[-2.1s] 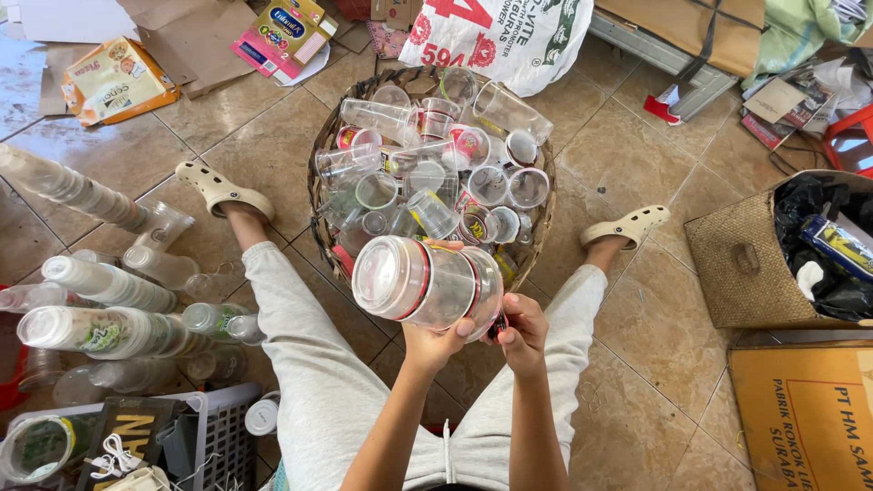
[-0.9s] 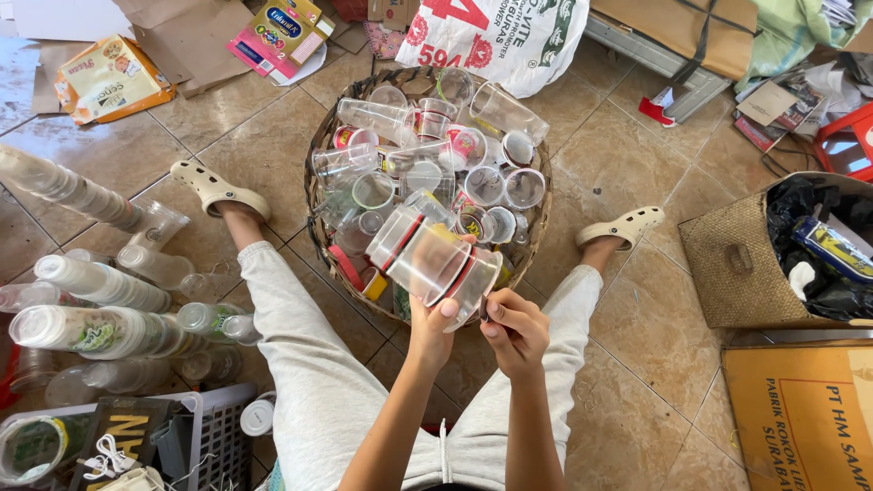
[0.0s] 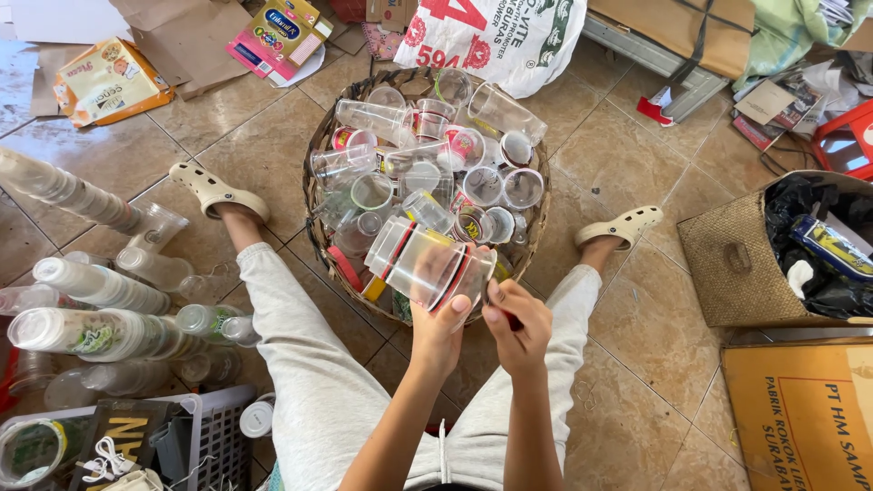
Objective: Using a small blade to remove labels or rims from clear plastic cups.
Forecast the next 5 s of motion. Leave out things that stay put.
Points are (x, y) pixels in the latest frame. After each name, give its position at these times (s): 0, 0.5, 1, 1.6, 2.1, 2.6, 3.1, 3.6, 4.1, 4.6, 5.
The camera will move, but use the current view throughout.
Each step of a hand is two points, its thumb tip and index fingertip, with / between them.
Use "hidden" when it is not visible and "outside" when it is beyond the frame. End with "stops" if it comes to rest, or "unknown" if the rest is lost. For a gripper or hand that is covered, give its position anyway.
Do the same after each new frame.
stack of clear plastic cups with red rims: (430, 266) (425, 261) (427, 259) (417, 262) (431, 269) (428, 271) (421, 270) (423, 275) (420, 280) stops
small red-handled knife: (502, 310) (485, 310) (482, 298) (480, 306) (502, 290) (504, 296) (493, 303) (490, 314) stops
left hand: (468, 305)/(445, 248) (460, 294)/(438, 248) (459, 286)/(442, 251) (455, 296)/(436, 247) (469, 302)/(447, 246) (472, 304)/(440, 247) (486, 296)/(433, 241) (486, 301)/(436, 249) (488, 302)/(447, 262) (495, 309)/(453, 265) (491, 312)/(448, 266)
right hand: (485, 308)/(478, 290) (471, 306)/(464, 285) (461, 296)/(456, 272) (471, 305)/(464, 288) (494, 297)/(488, 275) (499, 299)/(492, 279) (495, 302)/(488, 281) (501, 303)/(493, 286) (505, 308)/(495, 301) (509, 296)/(501, 288) (504, 295)/(497, 289)

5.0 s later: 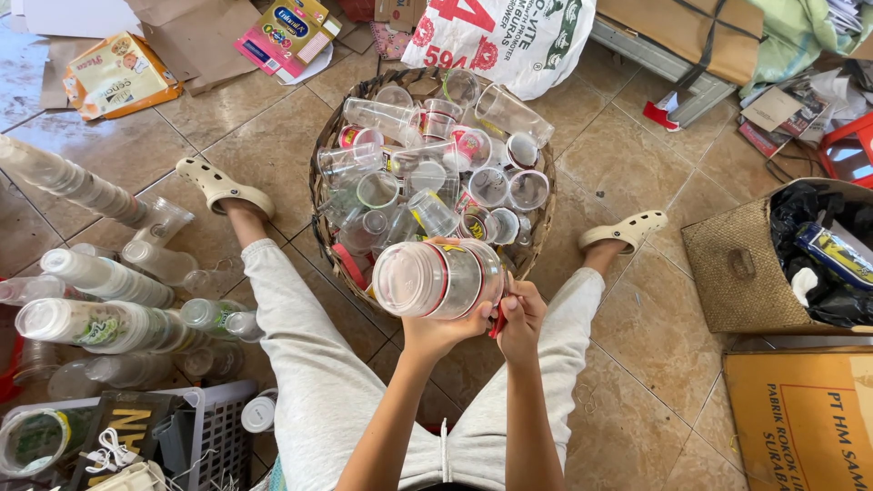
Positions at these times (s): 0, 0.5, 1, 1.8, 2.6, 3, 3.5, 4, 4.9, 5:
stack of clear plastic cups with red rims: (438, 280) (379, 254) (370, 254) (424, 269) (429, 270) (431, 275) (424, 263) (452, 269) (442, 268) (441, 267)
small red-handled knife: (499, 319) (487, 305) (488, 311) (500, 303) (512, 305) (517, 303) (503, 310) (486, 315) stops
left hand: (502, 311)/(459, 265) (435, 276)/(387, 231) (425, 270)/(379, 228) (474, 293)/(426, 241) (485, 291)/(440, 244) (493, 303)/(432, 238) (472, 284)/(431, 246) (469, 294)/(475, 261) (463, 290)/(460, 262) (466, 291)/(462, 259)
right hand: (512, 295)/(504, 290) (473, 272)/(463, 264) (463, 281)/(460, 281) (475, 293)/(472, 285) (491, 295)/(484, 297) (494, 298)/(487, 290) (497, 316)/(480, 297) (474, 325)/(471, 316) (473, 309)/(467, 300) (473, 305)/(471, 305)

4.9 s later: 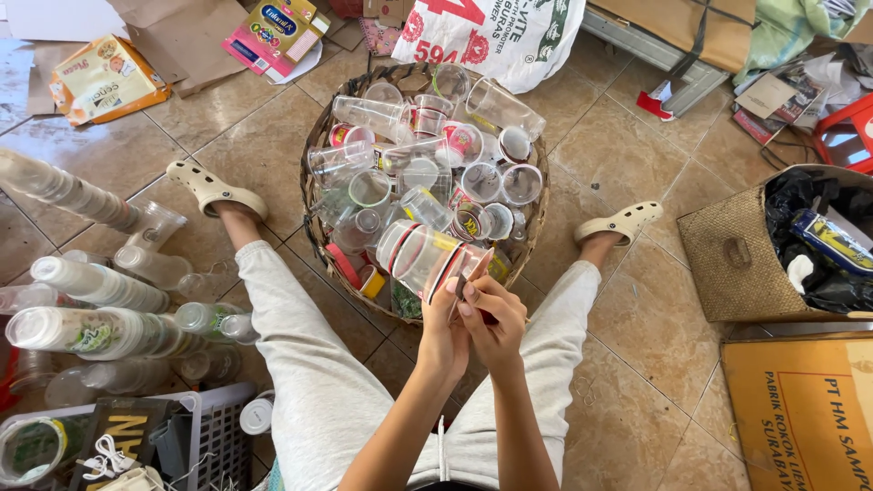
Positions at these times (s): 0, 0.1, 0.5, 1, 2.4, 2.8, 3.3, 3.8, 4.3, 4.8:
stack of clear plastic cups with red rims: (432, 262) (432, 260) (431, 260) (431, 260) (400, 270) (392, 279) (403, 282) stops
small red-handled knife: (473, 303) (473, 303) (480, 297) (485, 294) (478, 316) (469, 324) (479, 317) stops
left hand: (454, 284)/(450, 255) (457, 284)/(452, 253) (458, 289)/(450, 252) (458, 287)/(453, 246) (448, 321)/(395, 256) (449, 301)/(403, 258) (470, 298)/(410, 261) (468, 292)/(410, 257) (473, 298)/(422, 260) (479, 294)/(426, 254)
right hand: (462, 302)/(456, 293) (463, 298)/(461, 298) (470, 296)/(465, 288) (483, 286)/(479, 279) (471, 324)/(465, 315) (460, 330)/(455, 322) (472, 321)/(464, 309) (474, 316)/(466, 307) (483, 316)/(475, 307) (485, 314)/(480, 309)

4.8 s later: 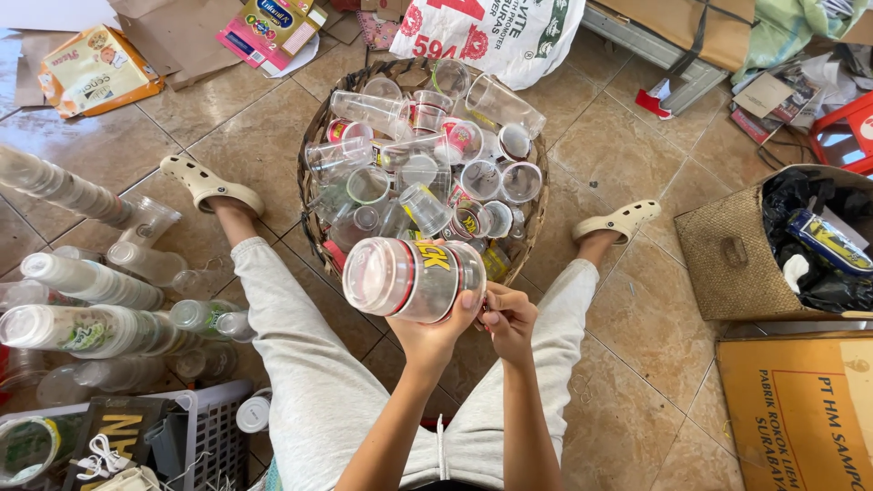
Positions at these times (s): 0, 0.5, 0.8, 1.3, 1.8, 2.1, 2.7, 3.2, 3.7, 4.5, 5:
stack of clear plastic cups with red rims: (413, 280) (430, 289) (438, 290) (426, 276) (400, 271) (414, 271) (398, 260) (401, 263) (392, 256) (418, 255) (423, 264)
small red-handled knife: (486, 312) (496, 321) (497, 313) (486, 311) (472, 301) (481, 310) (468, 298) (470, 307) (452, 294) (482, 291) (491, 299)
left hand: (485, 289)/(432, 249) (493, 310)/(445, 257) (493, 311)/(428, 249) (480, 290)/(411, 242) (467, 277)/(402, 245) (481, 279)/(416, 245) (458, 270)/(409, 245) (460, 275)/(404, 246) (443, 269)/(391, 238) (468, 279)/(414, 243) (474, 288)/(426, 243)
right hand: (489, 310)/(484, 304) (505, 307)/(500, 308) (504, 294)/(499, 295) (496, 289)/(488, 288) (468, 303)/(463, 296) (485, 298)/(479, 295) (468, 293)/(461, 276) (474, 293)/(464, 279) (457, 284)/(447, 266) (486, 285)/(482, 265) (502, 280)/(489, 266)

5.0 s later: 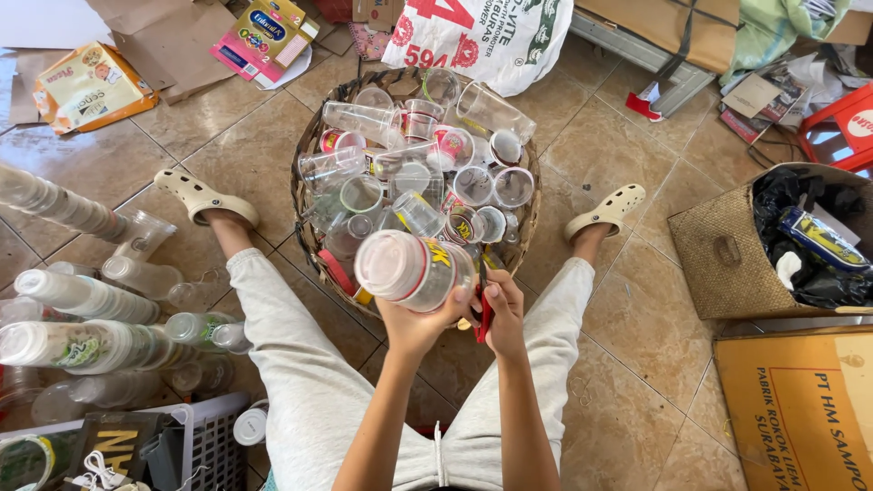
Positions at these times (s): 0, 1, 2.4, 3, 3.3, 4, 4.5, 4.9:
stack of clear plastic cups with red rims: (415, 271) (384, 283) (415, 286) (399, 282) (398, 284) (413, 261) (385, 257) (398, 263)
small red-handled knife: (484, 304) (494, 299) (489, 298) (491, 296) (497, 298) (498, 313) (470, 321) (477, 315)
left hand: (466, 295)/(417, 251) (447, 303)/(374, 242) (449, 322)/(396, 249) (433, 318)/(394, 247) (446, 329)/(382, 240) (426, 302)/(382, 247) (423, 280)/(371, 249) (442, 284)/(389, 255)
right hand: (495, 286)/(481, 272) (462, 290)/(470, 294) (471, 281)/(465, 293) (460, 290)/(462, 283) (474, 280)/(466, 288) (475, 303)/(473, 299) (454, 322)/(442, 304) (459, 315)/(449, 307)

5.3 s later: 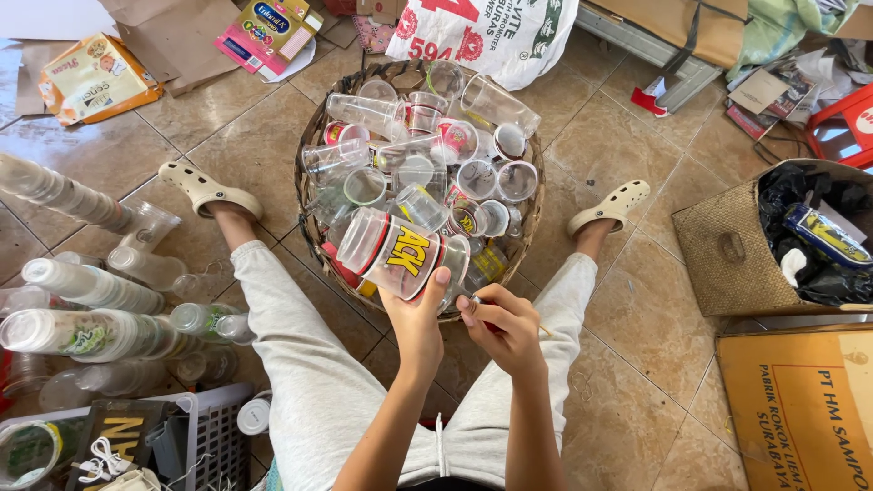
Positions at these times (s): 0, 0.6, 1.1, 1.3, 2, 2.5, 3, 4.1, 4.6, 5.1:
stack of clear plastic cups with red rims: (402, 256) (413, 263) (414, 263) (410, 263) (407, 268) (413, 273) (418, 274) (435, 241) (432, 184) (409, 206)
small red-handled knife: (483, 310) (493, 312) (496, 312) (489, 310) (486, 310) (487, 311) (496, 312) (514, 294) (498, 239) (500, 240)
left hand: (450, 275)/(397, 247) (464, 285)/(410, 256) (465, 285)/(410, 255) (462, 283)/(409, 257) (460, 290)/(407, 263) (464, 292)/(413, 268) (469, 299)/(420, 267) (482, 274)/(444, 231) (462, 206)/(427, 175) (451, 228)/(412, 187)
right hand: (466, 310)/(456, 305) (476, 313)/(469, 308) (480, 313)/(474, 310) (474, 317)/(468, 314) (468, 312)/(459, 306) (471, 312)/(464, 309) (483, 311)/(476, 307) (516, 303)/(508, 258) (487, 238)/(480, 214) (492, 245)/(482, 219)

